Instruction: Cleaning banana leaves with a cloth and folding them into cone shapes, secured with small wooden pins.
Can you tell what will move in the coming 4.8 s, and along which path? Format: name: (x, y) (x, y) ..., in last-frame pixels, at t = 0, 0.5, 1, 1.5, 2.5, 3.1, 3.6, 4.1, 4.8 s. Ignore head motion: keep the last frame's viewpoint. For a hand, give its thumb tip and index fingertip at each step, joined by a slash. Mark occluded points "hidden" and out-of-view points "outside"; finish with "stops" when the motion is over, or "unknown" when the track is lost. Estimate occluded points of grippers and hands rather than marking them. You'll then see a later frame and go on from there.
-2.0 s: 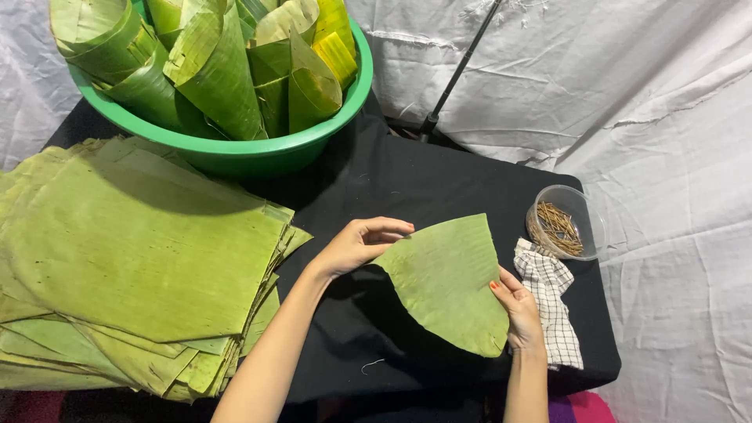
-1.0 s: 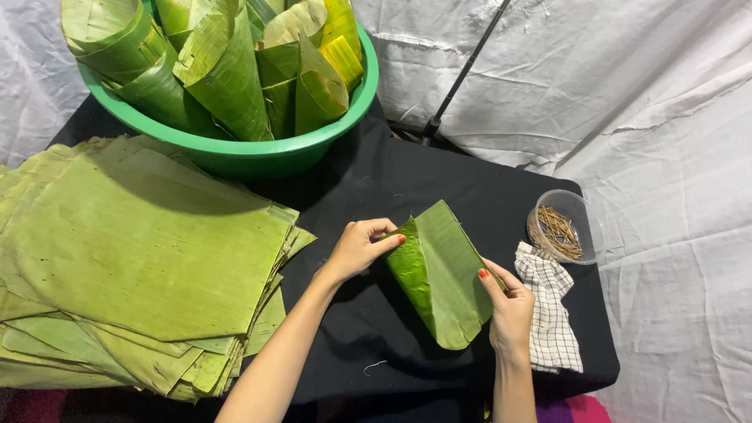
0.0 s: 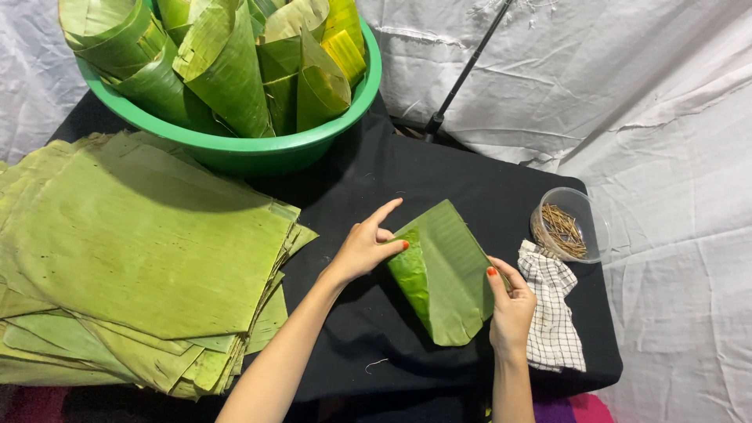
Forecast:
banana leaf piece: (442, 274) (444, 263) (423, 268) (434, 279) (449, 275) (453, 269) (425, 263) (413, 262) (421, 262)
left hand: (400, 248)/(398, 201) (384, 232)/(399, 195) (388, 231)/(391, 204) (397, 242)/(406, 232) (411, 268)/(415, 214) (406, 259)/(405, 258) (391, 232)/(384, 247) (387, 225)/(393, 235) (401, 246)/(409, 232)
right hand: (488, 274)/(489, 260) (494, 281)/(496, 269) (431, 304)/(448, 265) (483, 283)/(498, 259) (483, 281)/(490, 264) (490, 282)/(496, 263) (465, 300)/(458, 284) (431, 307)/(425, 281) (422, 311)/(447, 254)

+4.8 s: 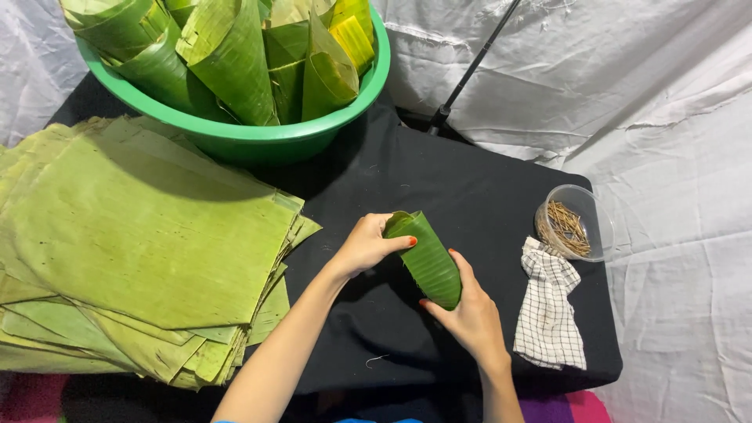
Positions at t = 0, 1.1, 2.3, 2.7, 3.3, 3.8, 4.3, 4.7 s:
banana leaf piece: (428, 260) (443, 269) (447, 261) (443, 259) (430, 257) (430, 260) (426, 259) (436, 265)
left hand: (408, 243)/(416, 229) (435, 256)/(418, 274) (435, 268)/(431, 266) (438, 259)/(435, 264) (441, 270)/(432, 261) (438, 277)/(429, 262) (440, 272)/(429, 265) (428, 257)/(423, 262)
right hand: (427, 310)/(454, 252) (447, 297)/(463, 289) (442, 290)/(458, 282) (439, 280)/(452, 268) (430, 286)/(443, 256) (451, 290)/(456, 283) (441, 280)/(448, 275) (452, 291)/(460, 278)

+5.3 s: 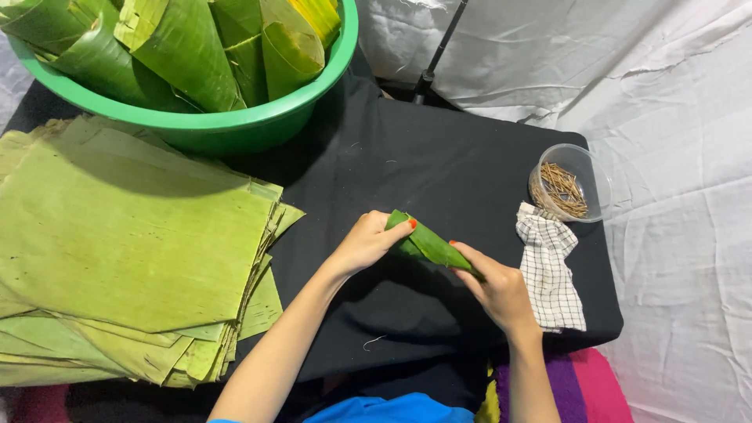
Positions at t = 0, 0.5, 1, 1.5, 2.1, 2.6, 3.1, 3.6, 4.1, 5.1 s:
banana leaf piece: (428, 243) (429, 249) (430, 254) (428, 246) (421, 233) (424, 215) (409, 207) (427, 226) (431, 236) (519, 203)
left hand: (410, 227)/(411, 244) (413, 236)/(415, 245) (409, 233)/(413, 250) (418, 243)/(416, 253) (410, 234)/(411, 241) (420, 223)/(392, 191) (432, 240)/(409, 195) (439, 272)/(454, 251) (440, 267)/(452, 253) (526, 217)/(531, 216)
right hand: (456, 270)/(454, 244) (440, 274)/(446, 240) (436, 287)/(447, 242) (456, 260)/(454, 255) (439, 262)/(438, 229) (436, 257)/(450, 222) (417, 266)/(427, 232) (427, 281)/(417, 274) (435, 283)/(419, 271) (602, 207)/(596, 200)

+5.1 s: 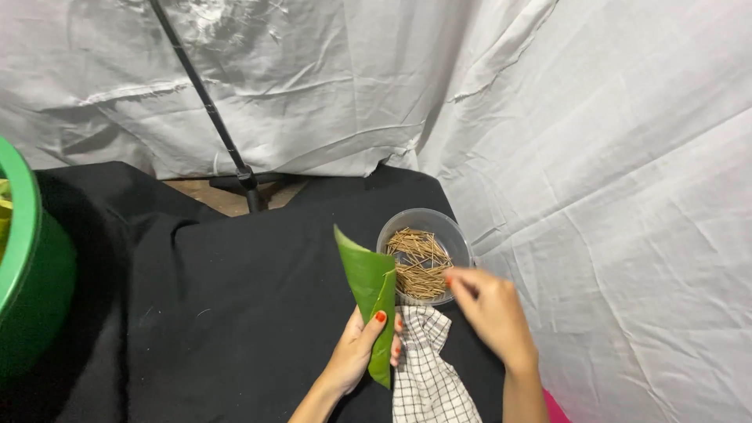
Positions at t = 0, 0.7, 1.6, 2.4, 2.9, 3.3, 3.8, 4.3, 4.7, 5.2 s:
banana leaf piece: (372, 294) (374, 278) (374, 276) (374, 274) (372, 270) (371, 272) (330, 303) (214, 398) (177, 411) outside
small wooden pin: hidden hidden hidden hidden hidden (414, 254) (363, 331) outside outside outside
left hand: (381, 313)/(392, 302) (370, 293)/(386, 285) (370, 291)/(386, 282) (371, 290)/(387, 282) (369, 287)/(385, 279) (368, 288)/(386, 282) (325, 326)/(349, 311) outside/(237, 390) outside/(193, 397) outside/(178, 405)
right hand: (454, 285)/(448, 273) (423, 258)/(422, 255) (421, 251)/(415, 246) (411, 258)/(411, 255) (424, 260)/(424, 255) (425, 258)/(419, 255) (375, 335)/(368, 325) outside outside outside

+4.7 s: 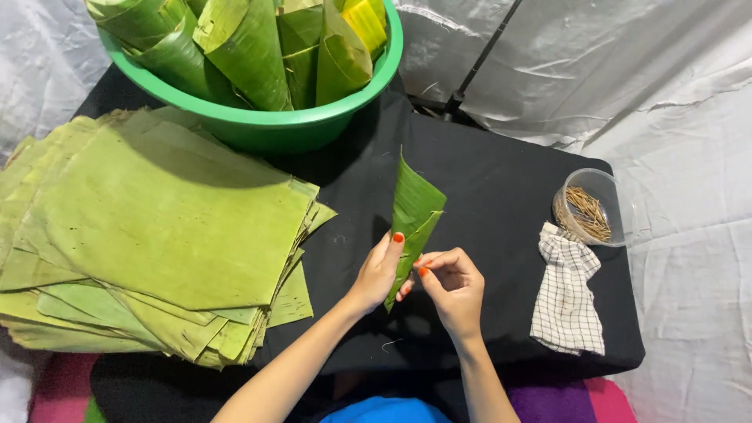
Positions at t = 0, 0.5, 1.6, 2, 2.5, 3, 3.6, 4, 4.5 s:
banana leaf piece: (414, 221) (411, 220) (432, 221) (432, 228) (440, 221) (442, 222) (447, 218) (445, 220) (440, 210)
small wooden pin: (415, 266) (400, 261) (410, 260) (428, 258) (430, 256) (428, 259) (431, 254) (427, 258) (422, 252)
left hand: (397, 231)/(414, 222) (392, 233)/(411, 220) (397, 233)/(415, 268) (409, 263)/(433, 244) (414, 265)/(421, 225) (415, 261)/(426, 229) (412, 262)/(426, 227) (412, 263)/(424, 228) (410, 257)/(418, 220)
right hand: (414, 270)/(424, 272) (399, 264)/(404, 265) (416, 262)/(411, 259) (432, 254)/(428, 254) (435, 254)/(431, 255) (433, 256)/(427, 258) (437, 252)/(431, 251) (432, 255)/(427, 255) (422, 251)/(422, 247)

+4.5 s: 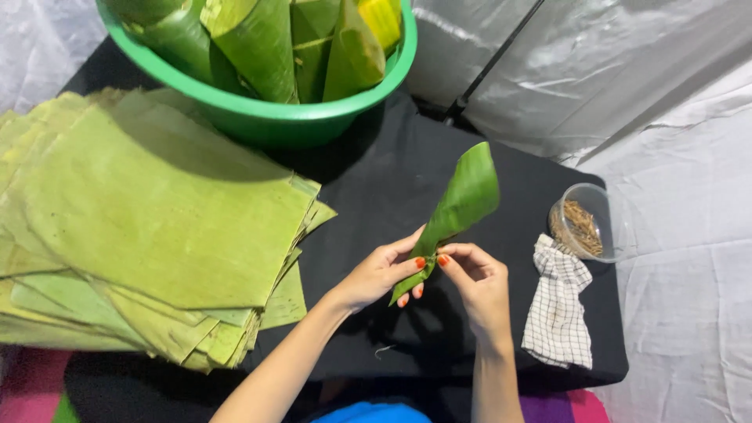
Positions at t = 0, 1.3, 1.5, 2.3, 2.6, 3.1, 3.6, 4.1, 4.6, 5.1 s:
banana leaf piece: (454, 215) (395, 234) (419, 230) (447, 227) (446, 224) (441, 214) (434, 225) (437, 228) (434, 247) (444, 242)
left hand: (421, 262)/(430, 224) (407, 250)/(383, 193) (407, 231)/(378, 189) (434, 233)/(422, 220) (432, 230)/(424, 218) (433, 233)/(423, 218) (425, 224)/(416, 209) (415, 213)/(424, 209) (420, 234)/(425, 231) (428, 240)/(432, 226)
right hand: (433, 256)/(434, 252) (424, 282)/(433, 259) (448, 268)/(461, 247) (491, 245)/(492, 240) (487, 245)/(496, 223) (492, 246)/(493, 239) (495, 254)/(500, 254) (493, 257)/(506, 262) (499, 258)/(513, 268) (500, 251)/(510, 239)

